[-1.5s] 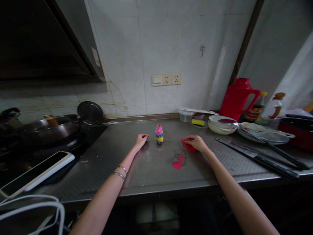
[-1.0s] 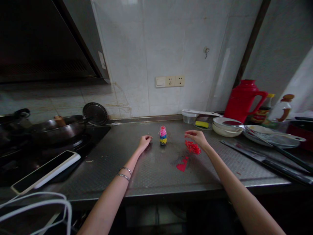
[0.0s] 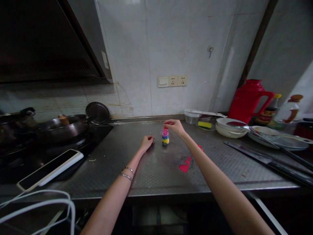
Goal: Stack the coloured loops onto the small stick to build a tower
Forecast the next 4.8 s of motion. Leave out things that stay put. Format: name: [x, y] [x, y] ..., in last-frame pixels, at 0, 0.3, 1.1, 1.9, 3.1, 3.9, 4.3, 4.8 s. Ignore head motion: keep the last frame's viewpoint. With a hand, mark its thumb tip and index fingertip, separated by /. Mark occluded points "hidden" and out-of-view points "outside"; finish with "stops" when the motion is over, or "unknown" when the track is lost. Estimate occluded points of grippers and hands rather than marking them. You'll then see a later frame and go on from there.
pile of red loops: [200, 148] [200, 148] [200, 148] [200, 148] [200, 148] [200, 148] [200, 148] [191, 148]
left hand: [153, 138]/[155, 139] [153, 138]/[155, 139] [153, 139]/[156, 139] [157, 136]/[157, 134] [168, 141]/[167, 137] [163, 134]/[159, 129] [161, 134]/[159, 131] [160, 134]/[159, 132]
right hand: [164, 125]/[164, 124] [166, 124]/[164, 124] [176, 141]/[169, 139] [173, 126]/[172, 127] [159, 123]/[164, 128] [190, 129]/[188, 133] [198, 134]/[193, 136] [189, 137]/[183, 140]

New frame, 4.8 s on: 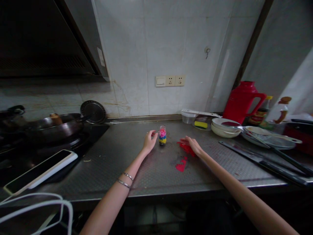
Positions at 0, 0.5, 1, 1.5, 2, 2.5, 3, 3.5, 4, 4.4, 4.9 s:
pile of red loops: [187, 148] [184, 154] [184, 154] [184, 154] [184, 152] [181, 152] stops
pinch of red loops: hidden hidden hidden hidden hidden hidden [180, 130] [164, 123] [164, 127] hidden hidden
left hand: [157, 134]/[156, 132] [154, 132]/[155, 130] [174, 146]/[177, 146] [180, 145]/[184, 145] [180, 144]/[181, 146] [179, 144]/[181, 145] [180, 131]/[184, 131] [163, 125]/[165, 124] [164, 127]/[166, 126] [163, 125]/[163, 124] [164, 137]/[161, 131]
right hand: [186, 137]/[180, 140] [181, 135]/[174, 139] [196, 148]/[193, 148] [199, 154]/[193, 154] [188, 156]/[184, 152] [187, 156]/[184, 153] [186, 156]/[184, 154] [187, 156]/[184, 154] [187, 156]/[184, 155] [187, 155]/[184, 154] [186, 151]/[185, 150]

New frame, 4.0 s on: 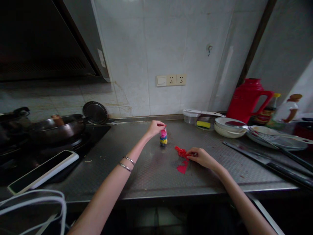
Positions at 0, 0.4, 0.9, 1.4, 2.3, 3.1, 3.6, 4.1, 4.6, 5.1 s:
pinch of red loops: hidden hidden [187, 151] [181, 139] [164, 126] [163, 125] [163, 125] [162, 126] stops
left hand: [165, 127]/[166, 126] [163, 126]/[164, 124] [165, 138]/[161, 131] [166, 140]/[164, 134] [166, 141]/[165, 138] [166, 142]/[165, 138] [166, 142]/[165, 137] [166, 142]/[165, 138] [166, 143]/[165, 138] [166, 144]/[165, 138]
right hand: [188, 157]/[186, 156] [188, 157]/[186, 155] [188, 153]/[186, 151] [183, 141]/[180, 140] [165, 127]/[164, 128] [164, 127]/[164, 127] [163, 126]/[161, 126] [166, 125]/[161, 126] [166, 125]/[160, 126] [168, 123]/[164, 123]

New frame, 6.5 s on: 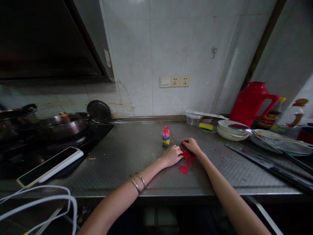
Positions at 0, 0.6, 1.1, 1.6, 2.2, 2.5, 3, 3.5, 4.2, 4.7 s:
pinch of red loops: hidden hidden [178, 148] [168, 124] [167, 127] [167, 128] [167, 128] hidden hidden hidden
left hand: [184, 157]/[184, 155] [181, 156]/[181, 157] [178, 147]/[179, 148] [167, 125]/[168, 125] [167, 127]/[167, 127] [166, 128]/[167, 124] [169, 141]/[167, 131] [169, 143]/[168, 137] [168, 143]/[168, 137] [166, 137]/[160, 126]
right hand: [184, 142]/[180, 143] [184, 143]/[180, 144] [183, 143]/[180, 144] [184, 143]/[180, 144] [184, 143]/[180, 144] [183, 142]/[179, 142] [173, 127]/[167, 126] [164, 124]/[166, 129] [164, 123]/[167, 129] [176, 119]/[173, 125]

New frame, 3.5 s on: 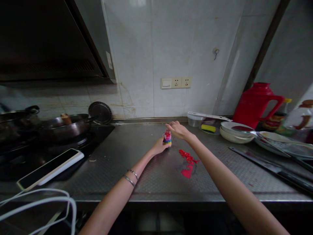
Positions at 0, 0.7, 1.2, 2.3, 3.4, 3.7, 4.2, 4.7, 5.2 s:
left hand: [171, 146]/[169, 139] [170, 145]/[170, 140] [168, 139]/[162, 127] [181, 153]/[185, 154] [172, 126]/[175, 126] [169, 127]/[172, 127] [169, 129]/[172, 129] [166, 126]/[168, 125] [152, 137]/[154, 137]
right hand: [166, 126]/[167, 131] [166, 125]/[169, 131] [178, 121]/[175, 126] [184, 138]/[182, 145] [184, 138]/[182, 145] [184, 138]/[182, 146] [184, 138]/[182, 145] [184, 138]/[182, 146] [182, 144]/[180, 146]

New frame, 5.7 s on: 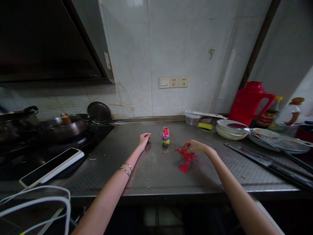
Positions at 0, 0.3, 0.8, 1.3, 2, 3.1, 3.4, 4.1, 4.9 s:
pinch of red loops: hidden hidden [182, 147] [182, 147] [180, 140] [165, 127] stops
right hand: [187, 153]/[183, 149] [185, 152]/[183, 153] [183, 148]/[181, 149] [184, 150]/[181, 149] [180, 141]/[178, 141] [167, 125]/[164, 125] [165, 120]/[166, 125] [160, 122]/[166, 129] [162, 120]/[166, 129]

